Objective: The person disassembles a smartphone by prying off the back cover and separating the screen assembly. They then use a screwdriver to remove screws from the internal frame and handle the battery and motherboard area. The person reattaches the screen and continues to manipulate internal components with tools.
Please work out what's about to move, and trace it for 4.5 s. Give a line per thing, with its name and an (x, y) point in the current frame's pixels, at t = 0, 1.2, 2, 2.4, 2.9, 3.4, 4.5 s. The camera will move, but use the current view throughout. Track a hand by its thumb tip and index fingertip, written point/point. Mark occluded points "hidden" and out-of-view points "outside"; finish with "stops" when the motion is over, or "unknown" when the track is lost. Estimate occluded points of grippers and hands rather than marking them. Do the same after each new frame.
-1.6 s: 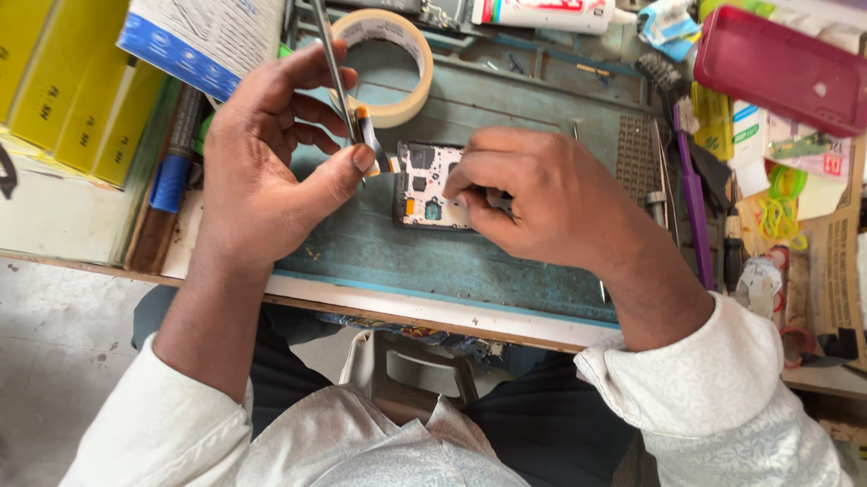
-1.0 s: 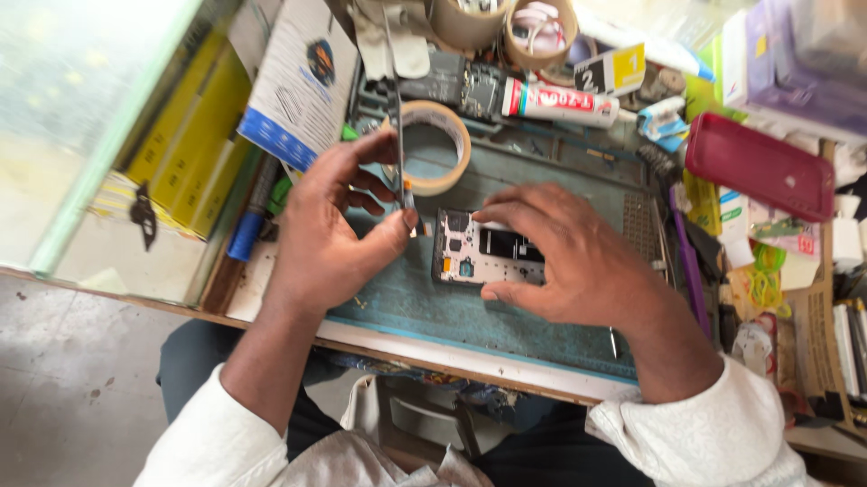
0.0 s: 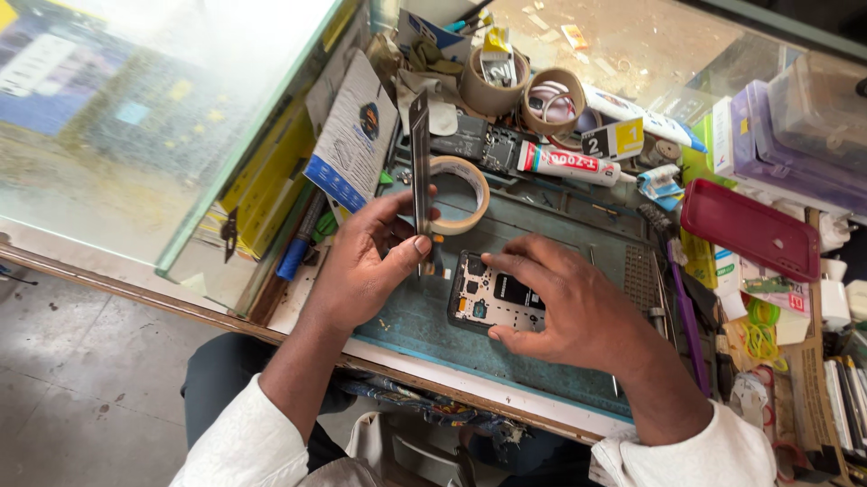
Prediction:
black phone screen with copper adhesive strips: (420, 165) (381, 183) (378, 184) (377, 188) (378, 188) (391, 201) (495, 270)
left hand: (429, 243)/(431, 191) (380, 205)/(407, 177) (372, 203)/(410, 182) (365, 198)/(408, 179) (362, 192)/(403, 182) (385, 216)/(413, 197) (461, 251)/(471, 304)
right hand: (499, 338)/(490, 258) (492, 347)/(486, 270) (491, 348)/(486, 271) (491, 346)/(486, 271) (490, 344)/(487, 269) (486, 351)/(486, 271) (541, 284)/(567, 200)

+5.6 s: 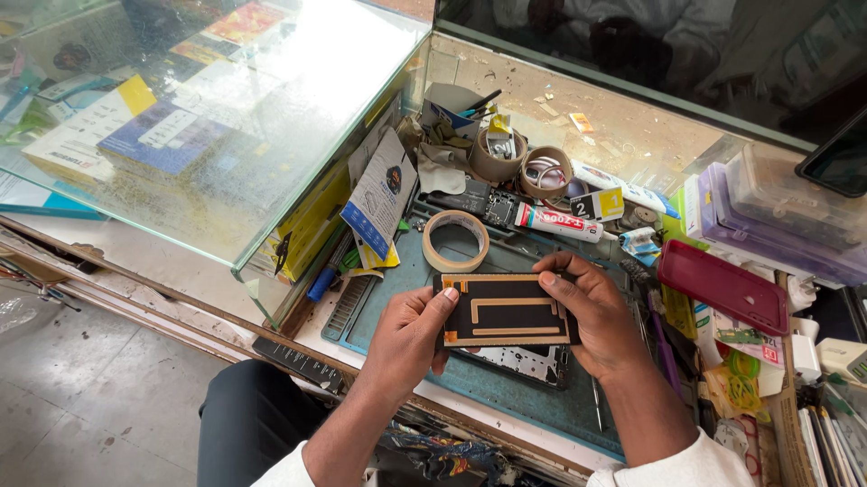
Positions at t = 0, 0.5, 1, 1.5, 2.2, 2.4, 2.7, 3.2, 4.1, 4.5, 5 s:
black phone screen with copper adhesive strips: (509, 310) (509, 312) (508, 311) (505, 250) (494, 246) stops
opened smartphone body with silver internal frame: (512, 357) (512, 357) (512, 357) (512, 357) (512, 357) (512, 357) (512, 357) (521, 339) (431, 318) (209, 212) (183, 192)
thin metal pry tool: hidden hidden hidden (593, 367) (593, 367) (593, 367) (593, 367) (593, 367) (583, 357) (487, 312) (345, 260)
left hand: (452, 288)/(463, 323) (446, 285)/(464, 310) (444, 284)/(464, 306) (413, 274)/(420, 253) (433, 323)/(438, 311) (439, 333)/(441, 314) (458, 353)/(456, 297) (467, 378)/(474, 288) (429, 364)/(407, 260) (232, 290)/(181, 188) (246, 263)/(164, 174)
right hand: (546, 279)/(539, 272) (556, 279)/(542, 272) (556, 277)/(543, 271) (563, 256)/(558, 234) (536, 267)/(543, 233) (528, 269)/(538, 233) (540, 271)/(555, 235) (601, 379)/(627, 387) (579, 371)/(589, 341) (450, 312)/(452, 293) (294, 248)/(285, 237)

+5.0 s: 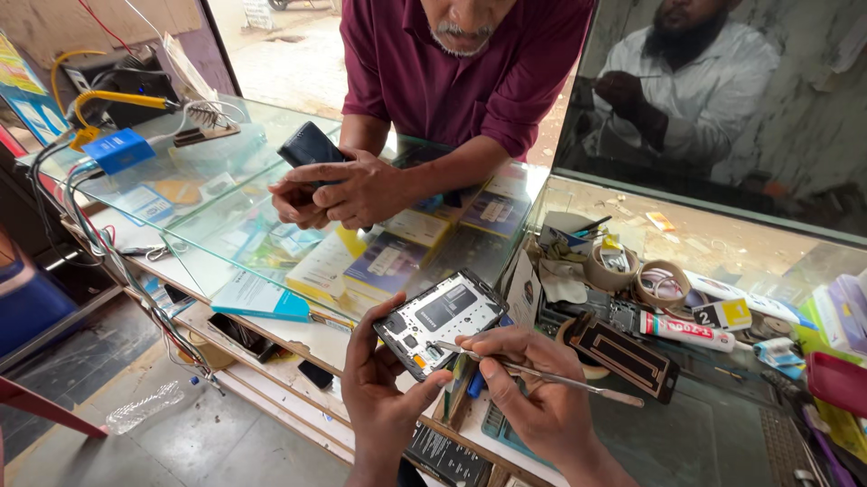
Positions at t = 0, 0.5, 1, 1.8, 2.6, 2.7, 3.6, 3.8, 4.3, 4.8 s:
thin metal pry tool: (536, 373) (540, 376) (538, 378) (543, 394) (519, 428) (519, 429) (551, 397) stops
left hand: (449, 373)/(389, 303) (455, 379)/(394, 309) (457, 380)/(397, 311) (460, 381)/(399, 315) (465, 389)/(399, 320) stops
right hand: (489, 362)/(481, 352) (493, 367)/(486, 364) (491, 372)/(483, 369) (488, 384)/(484, 377) (474, 409)/(477, 397) (474, 410)/(476, 398) (494, 383)/(491, 372) (491, 382)/(487, 374) (496, 383)/(494, 379) (494, 385)/(494, 376)

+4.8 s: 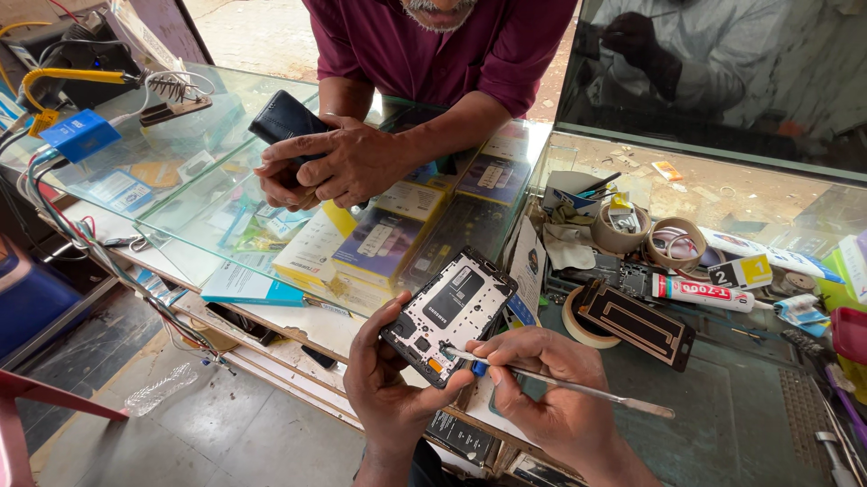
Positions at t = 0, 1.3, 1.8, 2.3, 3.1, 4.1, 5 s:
thin metal pry tool: (559, 381) (563, 375) (561, 375) (578, 381) (715, 443) (711, 458) (706, 464)
right hand: (497, 369)/(496, 360) (502, 370)/(498, 364) (502, 369)/(498, 363) (521, 372)/(517, 369) (679, 429)/(659, 428) (667, 441)/(650, 444) (659, 448)/(643, 450)

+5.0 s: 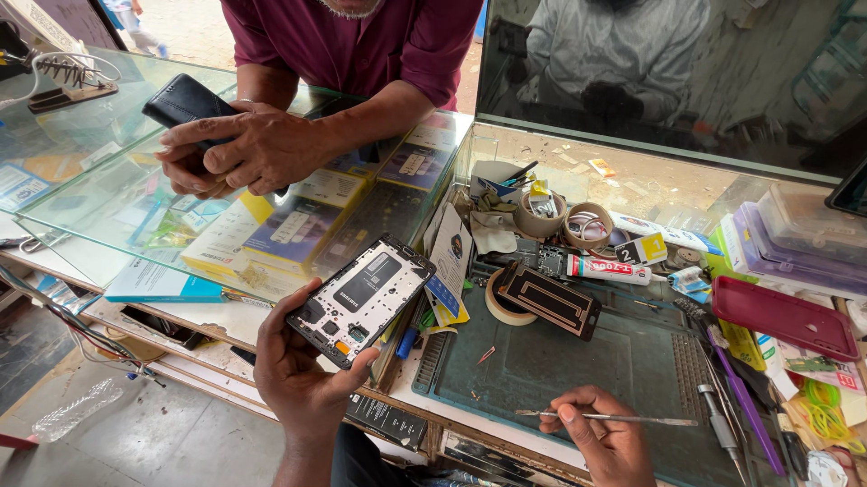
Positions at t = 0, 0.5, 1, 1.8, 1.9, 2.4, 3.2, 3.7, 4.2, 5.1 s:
thin metal pry tool: (607, 417) (605, 417) (603, 418) (602, 416) (620, 422) (666, 463) (603, 433) (602, 447) stops
right hand: (568, 407)/(556, 411) (565, 407)/(554, 411) (563, 408)/(553, 413) (567, 409)/(554, 411) (583, 409)/(563, 414) (582, 427)/(572, 443) (568, 418)/(567, 438) (552, 427)/(563, 445) (549, 429)/(558, 449) (546, 428)/(554, 446)

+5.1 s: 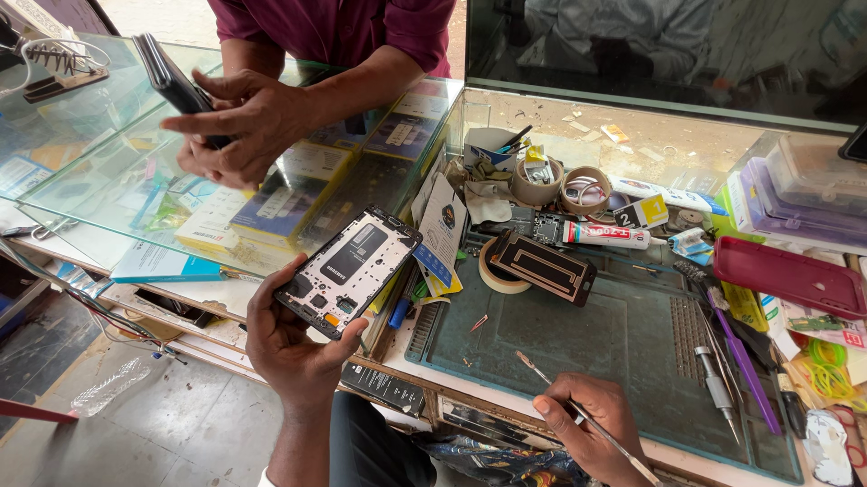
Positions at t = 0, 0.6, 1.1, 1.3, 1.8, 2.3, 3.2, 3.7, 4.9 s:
black phone screen with copper adhesive strips: (543, 266) (543, 266) (543, 266) (543, 266) (543, 266) (543, 266) (537, 263) (533, 270) (566, 324)
opened smartphone body with silver internal frame: (348, 272) (356, 281) (368, 303) (377, 315) (383, 335) (395, 321) (559, 325) (576, 332) (567, 349)
thin metal pry tool: (591, 421) (577, 426) (584, 418) (578, 422) (590, 432) (606, 422) (617, 325) (623, 282) (662, 328)
left hand: (365, 319)/(287, 269) (369, 326)/(290, 274) (364, 312)/(299, 277) (360, 310)/(304, 274) (350, 315)/(303, 277) (363, 316)/(310, 279) (529, 340)/(507, 293) (544, 339)/(519, 302) (498, 345)/(501, 314)
right hand: (539, 400)/(548, 417) (529, 405)/(542, 414) (533, 401)/(548, 408) (534, 408)/(548, 411) (545, 417)/(559, 421) (556, 407)/(564, 409) (590, 274)/(597, 248) (580, 278)/(583, 252) (604, 334)/(605, 331)

